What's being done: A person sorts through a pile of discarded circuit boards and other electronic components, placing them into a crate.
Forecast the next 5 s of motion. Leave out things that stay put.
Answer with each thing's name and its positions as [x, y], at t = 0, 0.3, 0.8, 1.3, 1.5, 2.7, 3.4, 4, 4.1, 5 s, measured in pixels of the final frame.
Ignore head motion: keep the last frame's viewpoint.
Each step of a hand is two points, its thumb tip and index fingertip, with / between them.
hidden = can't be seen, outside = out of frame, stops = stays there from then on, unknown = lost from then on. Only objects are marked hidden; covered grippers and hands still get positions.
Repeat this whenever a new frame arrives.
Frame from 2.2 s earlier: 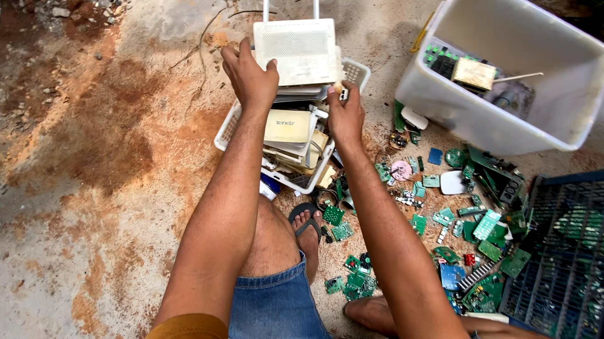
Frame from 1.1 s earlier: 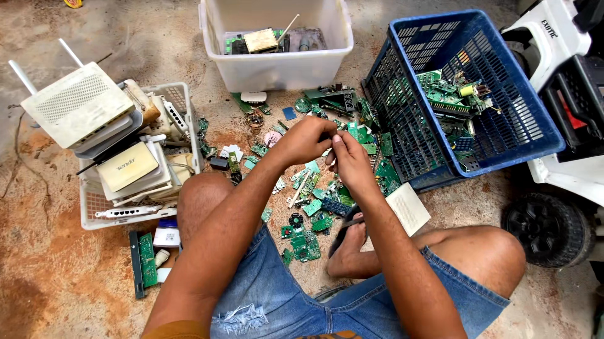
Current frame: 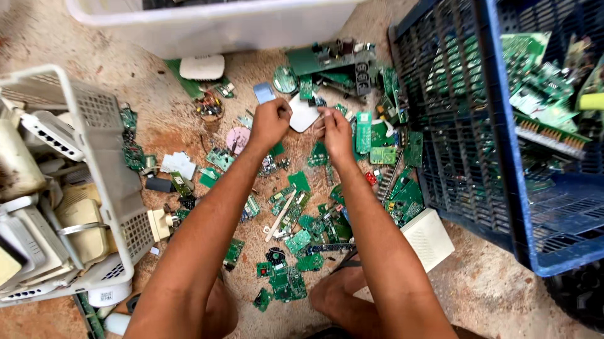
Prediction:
large green circuit board with capacitors: [327, 58] [327, 58] [331, 59] [292, 110] [270, 148] outside [253, 329] outside outside outside
left hand: [288, 111]/[291, 112] [295, 88]/[293, 90] [300, 73]/[290, 67] [244, 121]/[237, 111] [216, 161]/[206, 151] outside/[177, 306] [224, 297]/[190, 248] outside/[122, 282] outside/[111, 270] [145, 313]/[169, 278]
right hand: [329, 111]/[318, 110] [339, 102]/[329, 99] [356, 76]/[362, 70] [356, 104]/[354, 92] [343, 143]/[347, 124] outside/[364, 325] outside outside outside outside

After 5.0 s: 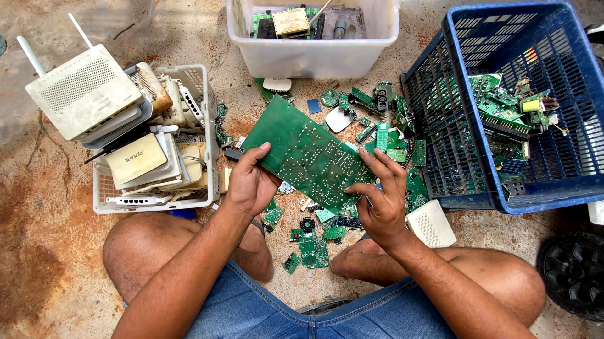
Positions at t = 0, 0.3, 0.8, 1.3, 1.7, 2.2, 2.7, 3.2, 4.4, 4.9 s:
large green circuit board with capacitors: [310, 153] [309, 154] [311, 145] [320, 149] [332, 161] [303, 172] [300, 154] [301, 154] [533, 160] [551, 161]
left hand: [268, 145]/[280, 133] [267, 146]/[280, 132] [262, 145]/[274, 127] [272, 145]/[265, 134] [289, 150]/[285, 152] [282, 154]/[269, 132] [276, 154]/[259, 123] [283, 158]/[268, 123] [515, 165]/[501, 139] [527, 164]/[512, 141]
right hand: [363, 185]/[347, 190] [364, 186]/[347, 190] [374, 172]/[373, 154] [370, 174]/[369, 169] [391, 162]/[383, 157] [339, 207]/[327, 197] [340, 200]/[332, 191] [339, 196]/[330, 191] [600, 190]/[600, 182] outside

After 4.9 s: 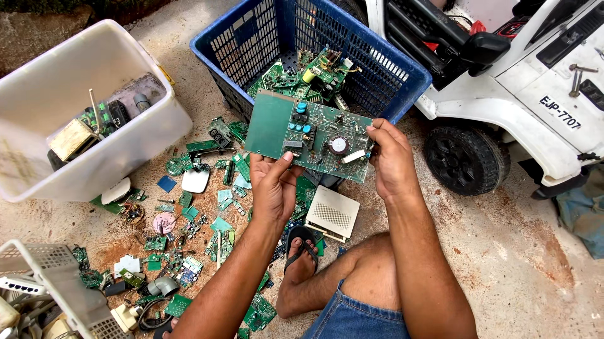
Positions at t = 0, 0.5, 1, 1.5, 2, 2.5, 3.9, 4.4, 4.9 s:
large green circuit board with capacitors: [310, 136] [312, 80] [319, 77] [312, 77] [310, 75] [319, 77] stops
left hand: [290, 154]/[270, 141] [277, 151]/[273, 142] [253, 241]/[256, 235] [275, 261]/[276, 259] [247, 265]/[250, 262] [159, 288]/[164, 281] [231, 307]/[228, 295] [249, 322]/[244, 300] [205, 238]/[203, 227]
right hand: [366, 129]/[367, 123] [365, 89]/[362, 88] [350, 95]/[344, 88] [347, 88]/[343, 94] [327, 88]/[331, 95] [194, 173]/[209, 168] [209, 186]/[207, 177] [215, 148]/[203, 136] [213, 153]/[205, 142]

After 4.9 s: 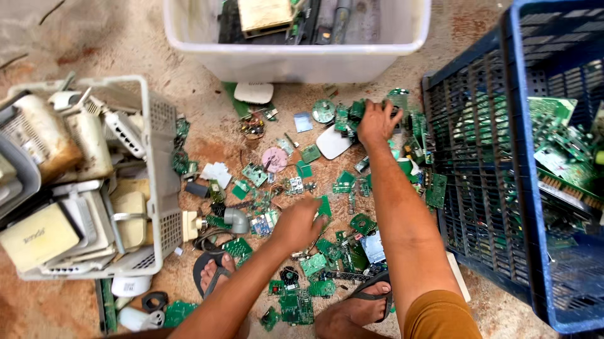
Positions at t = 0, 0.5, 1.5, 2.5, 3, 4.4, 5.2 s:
narrow green circuit board: [357, 112] [353, 135] [339, 228] outside outside outside outside
left hand: [322, 221]/[322, 203] [353, 128]/[362, 108] [312, 226]/[319, 212] outside outside/[286, 338] outside/[282, 336] [265, 330]/[281, 312]
right hand: [366, 118]/[368, 101] [365, 120]/[365, 111] [350, 241]/[350, 215] outside outside outside outside/[340, 336]

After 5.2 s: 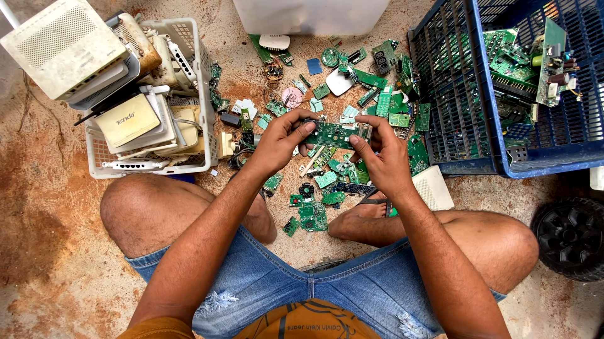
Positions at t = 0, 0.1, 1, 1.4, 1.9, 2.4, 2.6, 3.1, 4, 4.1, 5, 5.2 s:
narrow green circuit board: [334, 134] [332, 128] [331, 122] [332, 121] [349, 136] [348, 138] [348, 134] [344, 135] [344, 150] [343, 151] [322, 127] [322, 127]
left hand: [310, 124]/[319, 119] [306, 120]/[314, 115] [301, 116]/[308, 109] [302, 115]/[308, 111] [332, 157]/[330, 149] [339, 166]/[336, 157] [342, 167]/[336, 155] [342, 167]/[334, 157] [336, 150]/[340, 134] [328, 141]/[333, 130] [299, 121]/[307, 112] [298, 123]/[302, 111]
right hand: [355, 139]/[358, 118] [357, 138]/[364, 113] [363, 135]/[368, 110] [363, 133]/[366, 111] [378, 125]/[373, 111] [364, 133]/[372, 106] [351, 142]/[374, 99] [349, 145]/[358, 120] [343, 147]/[346, 145] [340, 147]/[342, 150] [341, 152]/[341, 126] [341, 152]/[340, 133]

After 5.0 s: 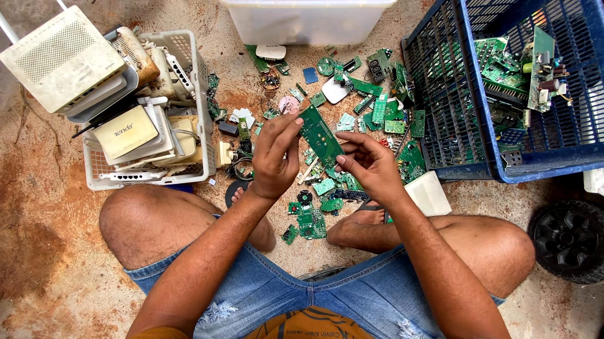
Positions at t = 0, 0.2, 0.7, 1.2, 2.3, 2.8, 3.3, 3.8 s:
narrow green circuit board: [320, 136] [319, 136] [330, 137] [339, 139] outside outside [527, 73] [517, 81]
left hand: [297, 130]/[305, 121] [296, 132]/[300, 120] [297, 139]/[294, 123] [302, 144]/[298, 127] [519, 131]/[551, 106] [540, 93]/[563, 74] [495, 79]/[499, 60] [477, 97]/[480, 76]
right hand: [338, 159]/[338, 134] [338, 159]/[337, 141] [361, 145]/[361, 121] [366, 144]/[367, 125] outside [584, 123]/[595, 114] [497, 98]/[519, 82] [502, 101]/[512, 90]

